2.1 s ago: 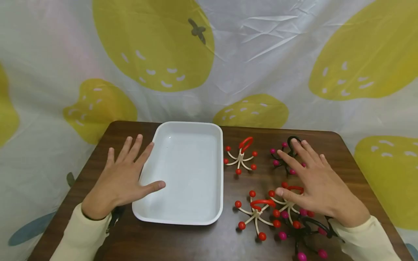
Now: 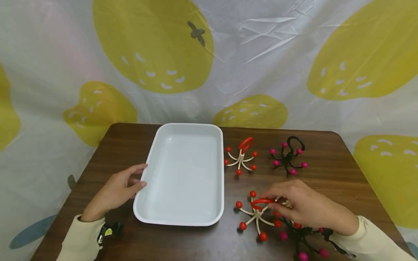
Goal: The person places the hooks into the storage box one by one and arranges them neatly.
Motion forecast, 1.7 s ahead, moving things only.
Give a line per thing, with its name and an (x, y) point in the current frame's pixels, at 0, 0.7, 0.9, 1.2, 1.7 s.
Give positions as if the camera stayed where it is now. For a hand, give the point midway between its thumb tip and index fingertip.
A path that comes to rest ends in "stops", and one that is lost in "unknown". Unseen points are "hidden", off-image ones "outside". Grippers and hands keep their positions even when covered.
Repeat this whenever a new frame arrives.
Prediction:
cream claw hook with red ball tips: (257, 213) (258, 211) (257, 209) (253, 202) (249, 189)
right hand: (263, 199) (264, 195) (263, 192) (260, 185) (258, 169)

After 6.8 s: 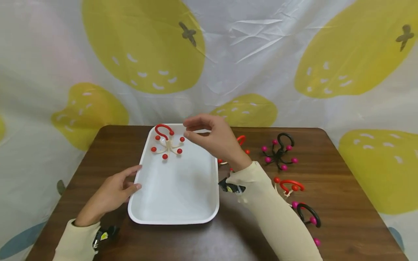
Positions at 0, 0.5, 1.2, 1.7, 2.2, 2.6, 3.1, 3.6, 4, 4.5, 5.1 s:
black claw hook with pink ball tips: (304, 220) (304, 220) (304, 220) (304, 220) (304, 220) (295, 220) (298, 217) (289, 208) (270, 193) (239, 175) (237, 164)
right hand: (189, 130) (221, 148) (267, 163) (295, 178) (297, 202) (299, 208) (300, 206) (296, 203) (289, 196) (271, 175) (254, 152)

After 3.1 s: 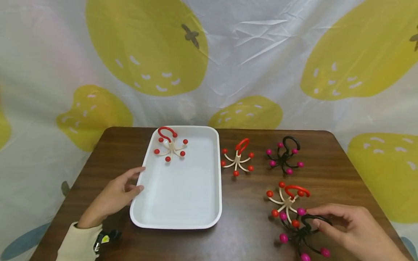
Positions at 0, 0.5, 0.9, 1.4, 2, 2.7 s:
black claw hook with pink ball tips: (302, 233) (289, 228) (263, 218) hidden (233, 177) (227, 158)
right hand: (306, 213) (301, 210) (294, 203) (275, 180) (258, 156) (236, 136)

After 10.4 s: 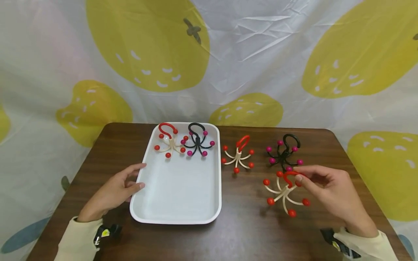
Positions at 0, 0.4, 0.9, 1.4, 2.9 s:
cream claw hook with red ball tips: (285, 191) (275, 187) (257, 176) (245, 175) (201, 161)
right hand: (291, 173) (286, 166) (272, 154) (262, 149) (208, 137)

